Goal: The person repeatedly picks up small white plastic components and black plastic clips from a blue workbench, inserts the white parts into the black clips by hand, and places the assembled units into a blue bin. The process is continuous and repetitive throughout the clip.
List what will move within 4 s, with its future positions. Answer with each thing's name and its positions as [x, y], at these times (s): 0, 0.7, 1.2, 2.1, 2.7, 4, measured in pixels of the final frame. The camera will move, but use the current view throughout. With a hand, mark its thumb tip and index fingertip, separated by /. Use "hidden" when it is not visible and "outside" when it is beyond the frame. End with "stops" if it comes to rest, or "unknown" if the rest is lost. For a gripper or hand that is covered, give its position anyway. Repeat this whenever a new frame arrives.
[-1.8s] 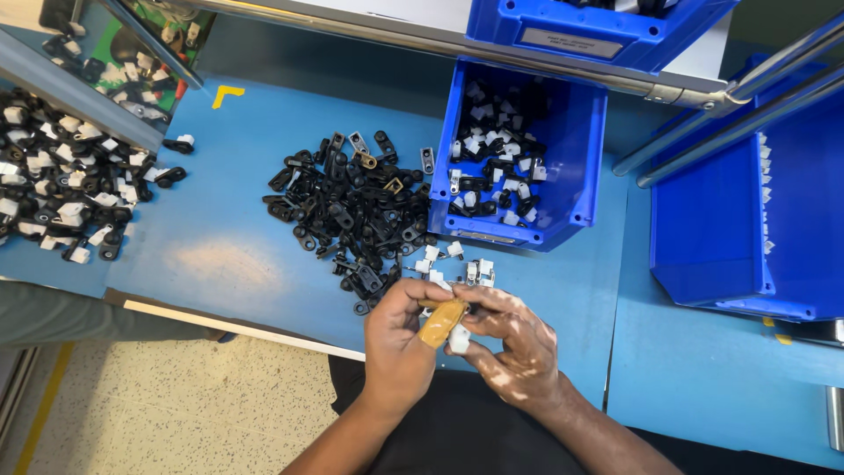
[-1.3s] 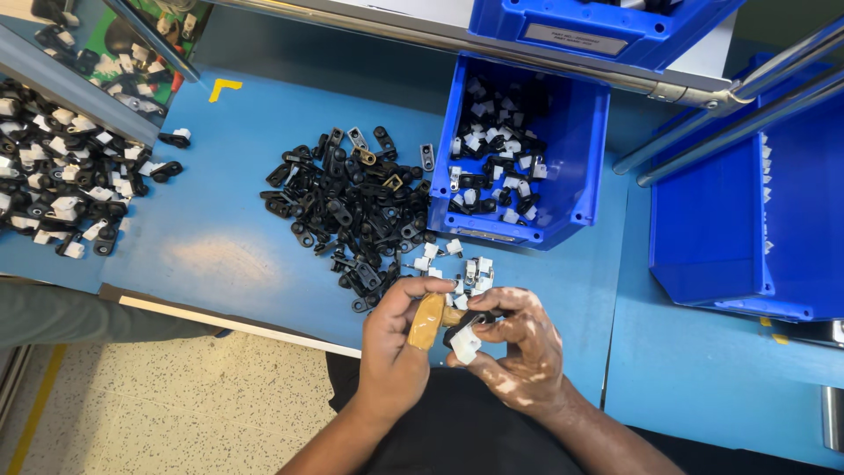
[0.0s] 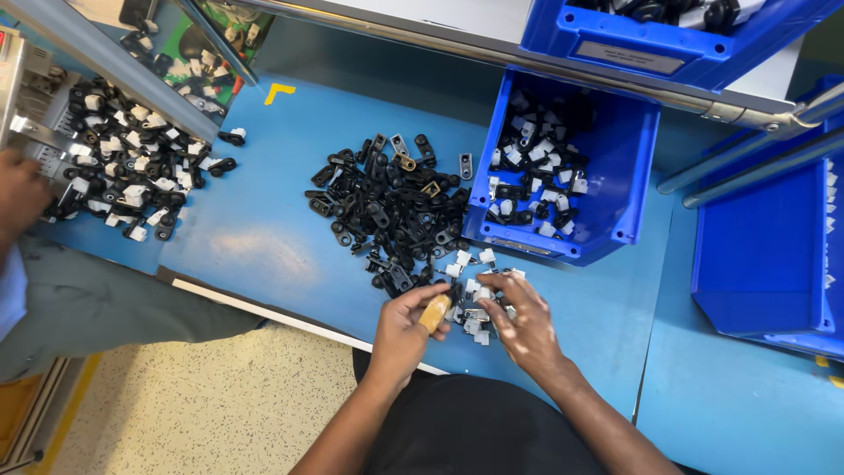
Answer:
black plastic clip: [452, 296] [467, 329] [489, 350] [496, 331] [517, 343] [506, 335]
white plastic component: hidden [500, 315] [491, 332] [508, 334] [540, 353] [525, 349]
left hand: [437, 314]/[448, 290] [459, 321]/[476, 309] [475, 343]/[480, 316] [486, 352]/[477, 317] [498, 347]/[486, 311] [481, 348]/[482, 329]
right hand: [480, 303]/[480, 282] [500, 329]/[507, 310] [498, 341]/[499, 323] [491, 351]/[514, 322] [505, 369]/[520, 344] [499, 353]/[525, 338]

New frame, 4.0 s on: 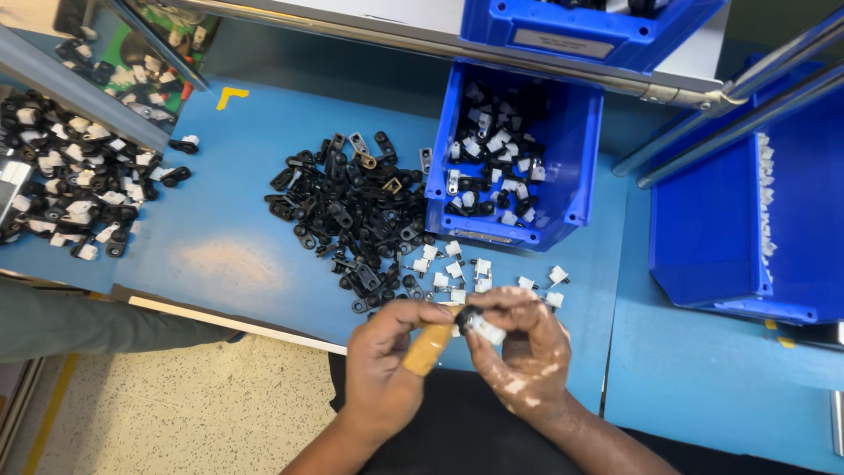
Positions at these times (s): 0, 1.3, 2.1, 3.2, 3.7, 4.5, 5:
black plastic clip: hidden hidden [416, 294] [454, 305] [466, 326] [472, 318] [452, 327]
white plastic component: [526, 284] [525, 285] [507, 314] [462, 318] [476, 332] [496, 326] [454, 346]
left hand: [444, 334]/[444, 315] [401, 297]/[394, 277] [401, 315]/[404, 277] [439, 329]/[436, 291] [455, 339]/[444, 304] [453, 327]/[435, 306] [435, 312]/[436, 297]
right hand: [464, 338]/[487, 321] [510, 301]/[529, 280] [495, 326]/[499, 308] [458, 338]/[473, 307] [462, 349]/[486, 319] [462, 330]/[480, 317] [444, 368]/[468, 330]

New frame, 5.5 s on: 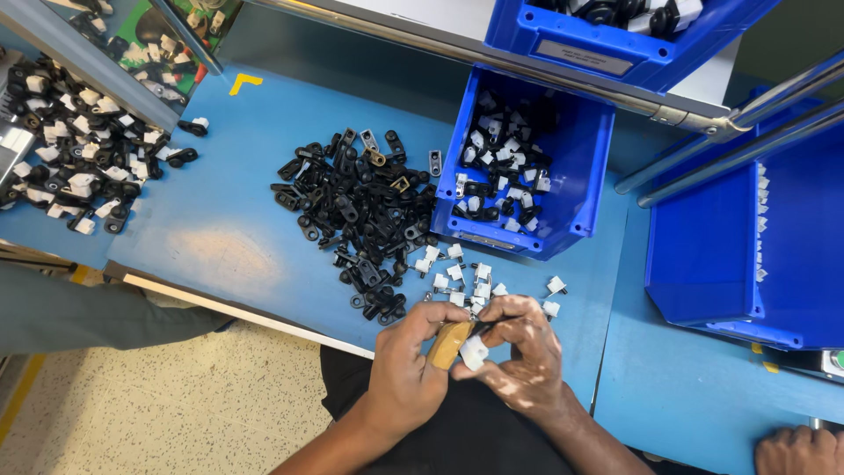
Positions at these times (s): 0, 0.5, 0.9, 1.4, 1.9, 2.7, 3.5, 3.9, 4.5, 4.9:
black plastic clip: hidden hidden [406, 261] [428, 383] [417, 339] [476, 341] [470, 317] [477, 327] [468, 313] [492, 344]
white plastic component: hidden hidden hidden [497, 295] [477, 353] [472, 323] [485, 325] [502, 330] [486, 337] [478, 365]
left hand: [448, 334]/[462, 311] [409, 279]/[410, 257] [391, 281]/[399, 254] [412, 392]/[424, 376] [411, 339]/[426, 318] [457, 345]/[455, 314] [459, 336]/[449, 310] [461, 322]/[449, 304] [458, 324]/[450, 295] [473, 340]/[477, 322]
right hand: [455, 372]/[489, 331] [582, 263]/[602, 251] [475, 296]/[477, 276] [498, 296]/[503, 283] [470, 365]/[468, 352] [480, 331]/[476, 308] [469, 342]/[494, 310] [474, 330]/[487, 320] [467, 359]/[488, 322] [449, 392]/[494, 351]

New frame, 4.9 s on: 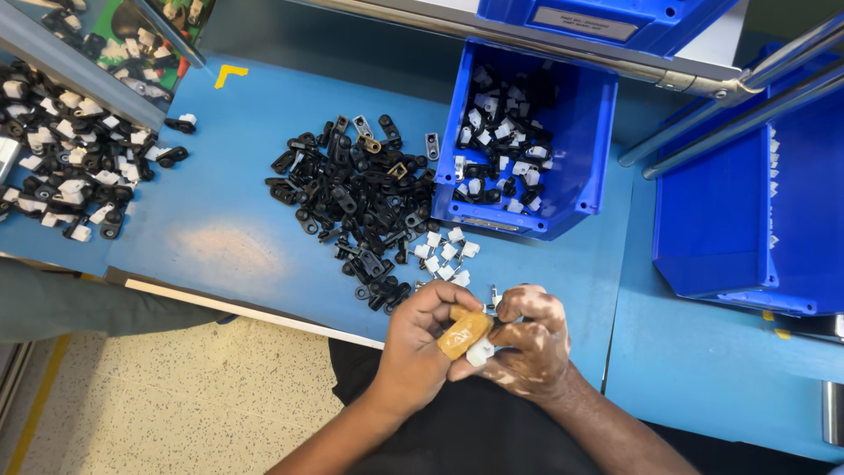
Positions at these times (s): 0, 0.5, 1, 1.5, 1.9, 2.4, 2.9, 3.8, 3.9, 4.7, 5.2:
black plastic clip: [493, 330] [526, 205] hidden hidden hidden hidden hidden hidden hidden hidden hidden
white plastic component: [480, 352] [509, 219] hidden hidden hidden hidden hidden hidden hidden hidden hidden
black plastic clip: hidden hidden hidden [385, 291] [402, 279] [447, 322] [467, 304] [492, 315] [486, 318] [498, 326] [522, 169]
white plastic component: hidden hidden [461, 281] [480, 280] [472, 289] [461, 312] [480, 308] [523, 334] [523, 325] [486, 350] [505, 175]
left hand: [474, 328]/[477, 309] [394, 306]/[402, 279] [382, 294]/[392, 272] [394, 297]/[389, 277] [412, 293]/[418, 259] [442, 308]/[455, 309] [459, 329]/[458, 286] [480, 331]/[464, 301] [469, 324]/[456, 303] [467, 324]/[464, 295] [373, 295]/[378, 271]
right hand: [453, 382]/[495, 338] [501, 283]/[535, 244] [461, 290]/[463, 276] [483, 284]/[480, 270] [477, 299]/[476, 281] [477, 322]/[466, 313] [478, 327]/[483, 299] [483, 336]/[496, 327] [488, 323]/[502, 311] [456, 378]/[501, 339] [504, 280]/[525, 249]

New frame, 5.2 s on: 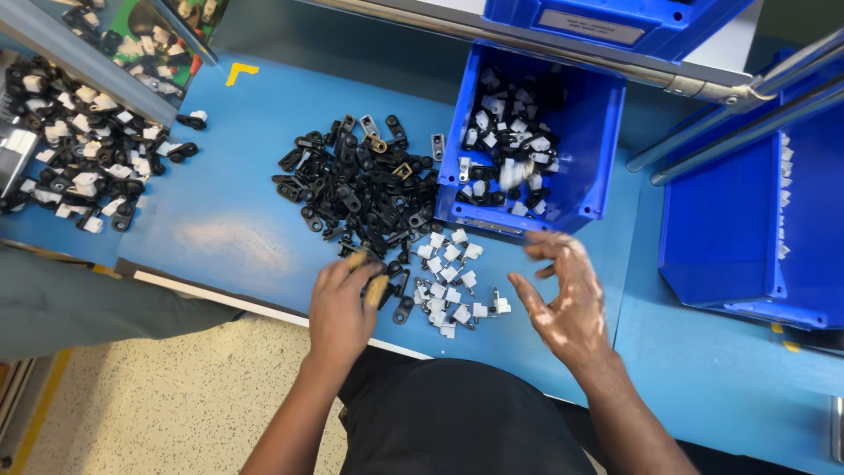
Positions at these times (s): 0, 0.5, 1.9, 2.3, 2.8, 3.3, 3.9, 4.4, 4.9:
black plastic clip: hidden [380, 273] [477, 328] [459, 314] [474, 312] [474, 317] [484, 311] [475, 313] [467, 312]
white plastic component: [501, 305] hidden [486, 305] [480, 311] [485, 306] [484, 303] [511, 317] [506, 321] [486, 325]
left hand: [376, 291]/[382, 267] [389, 277]/[385, 258] [464, 318]/[468, 295] [451, 303]/[463, 309] [471, 328]/[467, 299] [465, 312]/[458, 287] [460, 317]/[442, 301] [454, 329]/[440, 304] [455, 308]/[438, 285]
right hand: [506, 280]/[528, 249] [490, 322]/[483, 295] [488, 316]/[491, 296] [492, 327]/[489, 315] [479, 321]/[483, 294] [479, 324]/[495, 296] [478, 327]/[488, 315] [484, 329]/[491, 318] [465, 343]/[478, 311]

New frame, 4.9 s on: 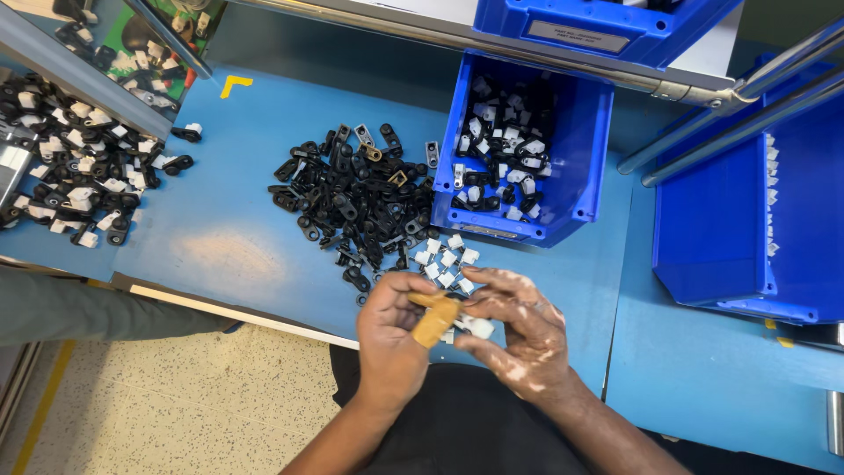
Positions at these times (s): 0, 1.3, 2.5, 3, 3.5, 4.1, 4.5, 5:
white plastic component: [479, 327] [467, 350] hidden hidden hidden hidden hidden hidden
black plastic clip: hidden hidden [442, 327] [455, 337] [457, 307] [473, 323] [476, 307] [461, 304]
white plastic component: hidden hidden [467, 310] [460, 319] [467, 320] [497, 320] [506, 313] [477, 331]
left hand: [448, 311]/[430, 289] [448, 326]/[447, 294] [430, 312]/[439, 302] [452, 329]/[446, 306] [458, 323]/[446, 290] [452, 331]/[450, 311] [454, 341]/[444, 319] [449, 316]/[439, 287]
right hand: [459, 346]/[470, 313] [458, 373]/[467, 327] [465, 327]/[465, 303] [468, 328]/[464, 307] [459, 338]/[478, 306] [479, 334]/[499, 306] [478, 323]/[492, 305] [453, 347]/[479, 316]

